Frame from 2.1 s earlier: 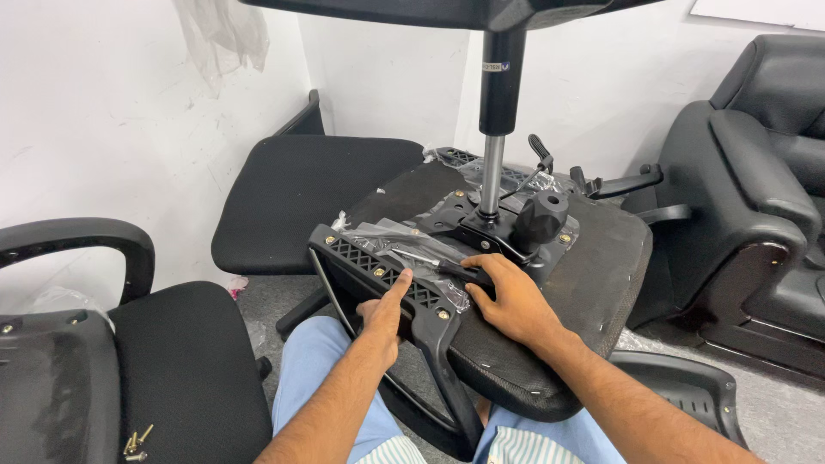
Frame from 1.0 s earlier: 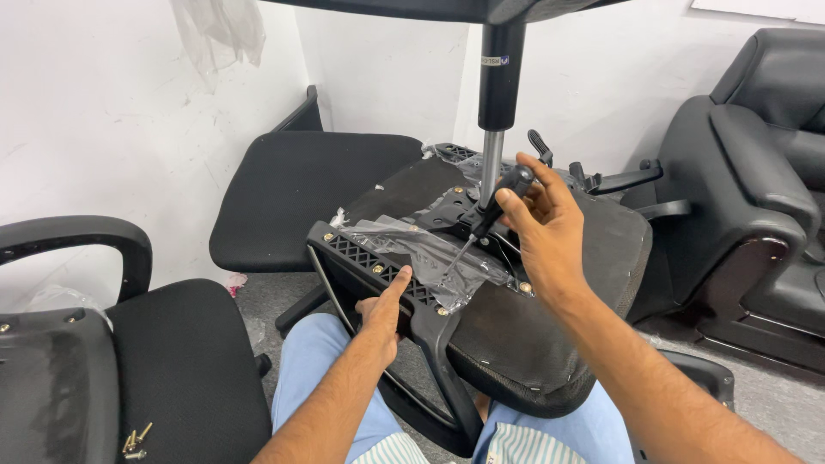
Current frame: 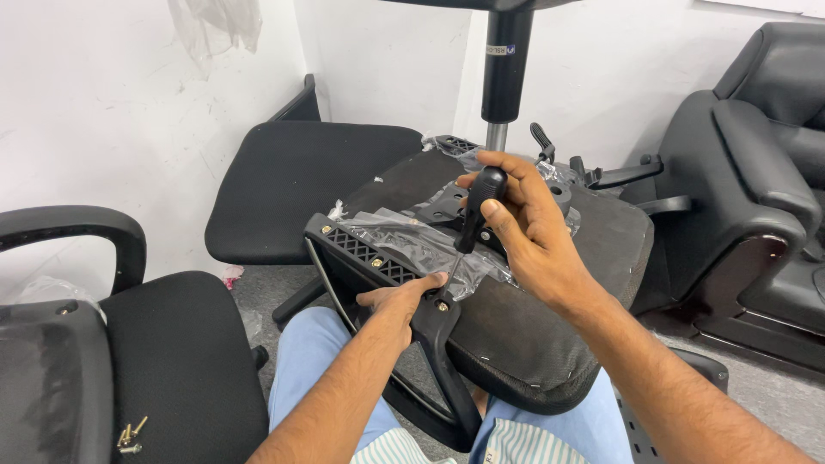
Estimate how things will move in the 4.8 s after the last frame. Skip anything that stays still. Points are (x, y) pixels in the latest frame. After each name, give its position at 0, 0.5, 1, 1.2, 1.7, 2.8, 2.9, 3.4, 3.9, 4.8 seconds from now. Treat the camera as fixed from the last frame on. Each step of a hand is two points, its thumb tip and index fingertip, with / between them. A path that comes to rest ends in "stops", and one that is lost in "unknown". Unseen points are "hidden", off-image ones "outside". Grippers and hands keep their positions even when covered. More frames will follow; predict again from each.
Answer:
black-handled screwdriver: (473, 222) (465, 228) (457, 227) (465, 224) (466, 226) (461, 231) (462, 230) (456, 229) (454, 230) (452, 234)
left hand: (443, 280)/(367, 304) (443, 281)/(364, 305) (444, 280)/(366, 303) (446, 282)/(361, 306) (437, 300)/(385, 289) (439, 301)/(390, 288) (440, 302)/(390, 289) (439, 302)/(385, 291) stops
right hand: (488, 206)/(482, 158) (478, 215)/(467, 169) (456, 222)/(455, 175) (475, 213)/(471, 163) (470, 217)/(466, 165) (448, 229)/(457, 176) (467, 223)/(466, 173) (460, 221)/(458, 172) (439, 226)/(448, 172) (469, 241)/(444, 176)

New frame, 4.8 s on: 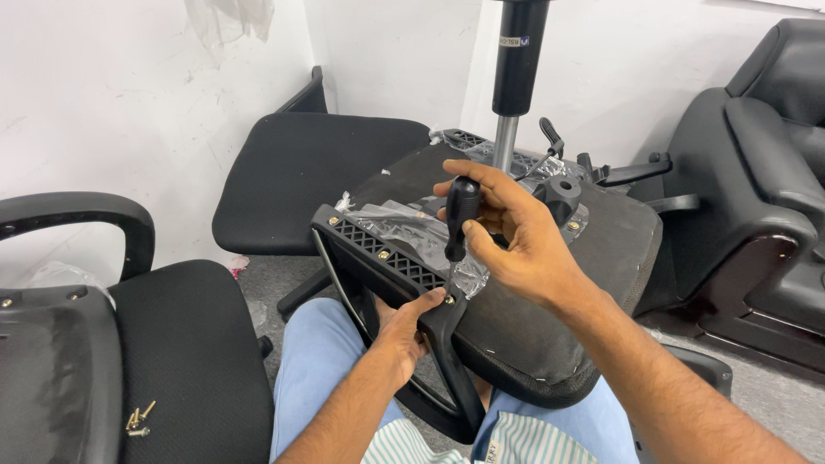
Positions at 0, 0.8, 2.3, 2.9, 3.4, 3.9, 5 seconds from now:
right hand: (475, 233)/(451, 167) (445, 226)/(471, 175) (454, 223)/(463, 174) (470, 221)/(467, 173) (454, 218)/(467, 172) (442, 231)/(450, 178) (454, 219)/(455, 166)

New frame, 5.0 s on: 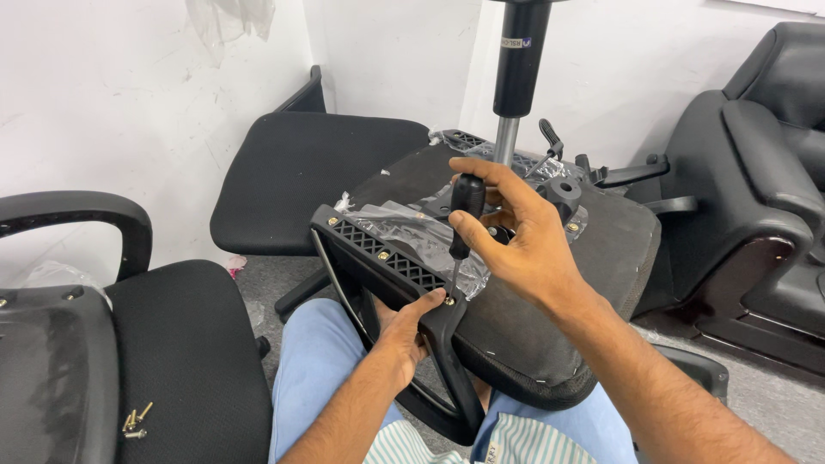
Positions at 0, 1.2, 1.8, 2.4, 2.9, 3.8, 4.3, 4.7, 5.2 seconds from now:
left hand: (444, 297)/(382, 287) (444, 303)/(390, 288) (444, 303)/(389, 286) (445, 304)/(393, 289) (445, 303)/(402, 288) (445, 307)/(400, 287) (444, 309)/(394, 291) stops
right hand: (455, 221)/(456, 167) (447, 221)/(448, 166) (445, 222)/(452, 176) (468, 216)/(454, 163) (457, 217)/(449, 168) (459, 214)/(458, 166) (467, 219)/(455, 166) (439, 227)/(446, 180) (442, 227)/(451, 181)

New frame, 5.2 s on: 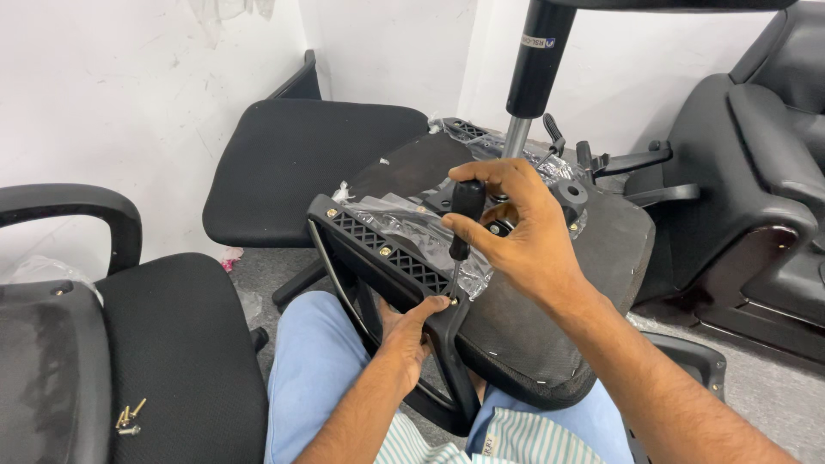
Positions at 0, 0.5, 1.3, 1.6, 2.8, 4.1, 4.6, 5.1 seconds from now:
black-handled screwdriver: (463, 227) (455, 232) (461, 228) (459, 231) (461, 228) (487, 228) (488, 233) (472, 216)
left hand: (446, 305)/(391, 288) (447, 306)/(389, 289) (447, 306)/(389, 290) (447, 305)/(392, 288) (448, 306)/(390, 294) (453, 308)/(431, 329) (452, 307)/(441, 316) (461, 304)/(446, 311)
right hand: (447, 225)/(457, 177) (466, 227)/(463, 179) (452, 223)/(453, 181) (453, 220)/(455, 181) (464, 221)/(454, 174) (492, 213)/(492, 173) (479, 223)/(497, 179) (464, 215)/(483, 166)

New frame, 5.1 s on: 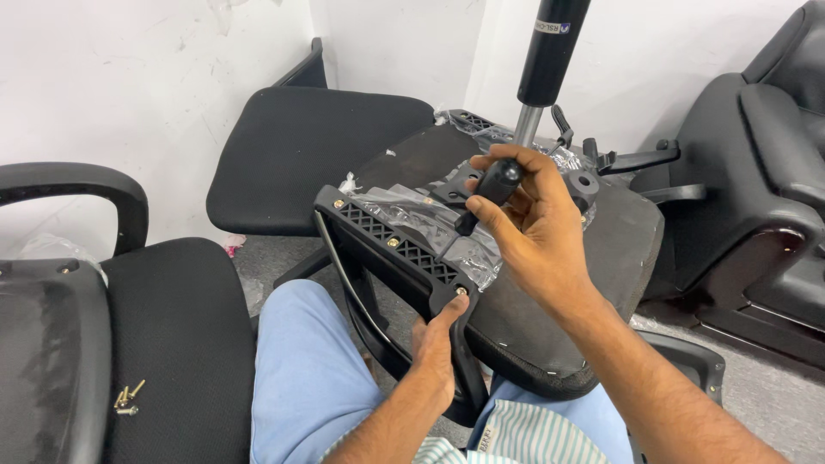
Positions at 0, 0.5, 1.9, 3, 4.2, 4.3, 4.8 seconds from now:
black-handled screwdriver: (480, 206) (460, 196) (420, 180) (403, 177) stops
brass screw: (393, 242) (393, 242) (377, 239) stops
left hand: (464, 296)/(447, 303) (469, 306)/(444, 320) (400, 252)/(400, 256) (399, 251)/(401, 260) (397, 252)/(394, 256) stops
right hand: (472, 205)/(492, 154) (460, 192)/(480, 149) (401, 168)/(430, 126) (385, 166)/(403, 124) (385, 166)/(401, 125) stops

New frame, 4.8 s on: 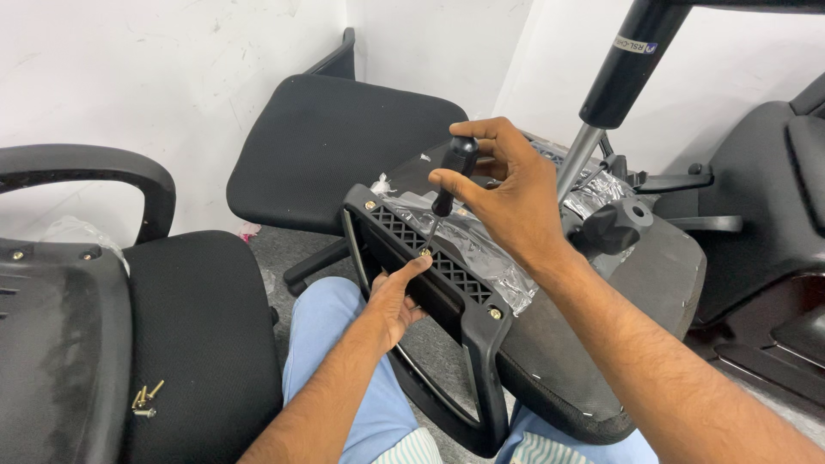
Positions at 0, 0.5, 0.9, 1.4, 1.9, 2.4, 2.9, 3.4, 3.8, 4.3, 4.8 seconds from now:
left hand: (426, 260)/(417, 264) (425, 261)/(417, 263) (427, 259)/(418, 265) (403, 237)/(416, 253) (404, 239)/(415, 254) (422, 236)/(372, 245) (416, 236)/(359, 249) (418, 239)/(371, 249) stops
right hand: (434, 180)/(453, 137) (435, 180)/(453, 139) (449, 164)/(460, 141) (453, 106)/(449, 150) (481, 110)/(452, 145) (477, 109)/(456, 139) (482, 121)/(463, 152) (467, 130)/(461, 163) (475, 108)/(450, 132) (416, 168)/(436, 130) (438, 167)/(440, 123)

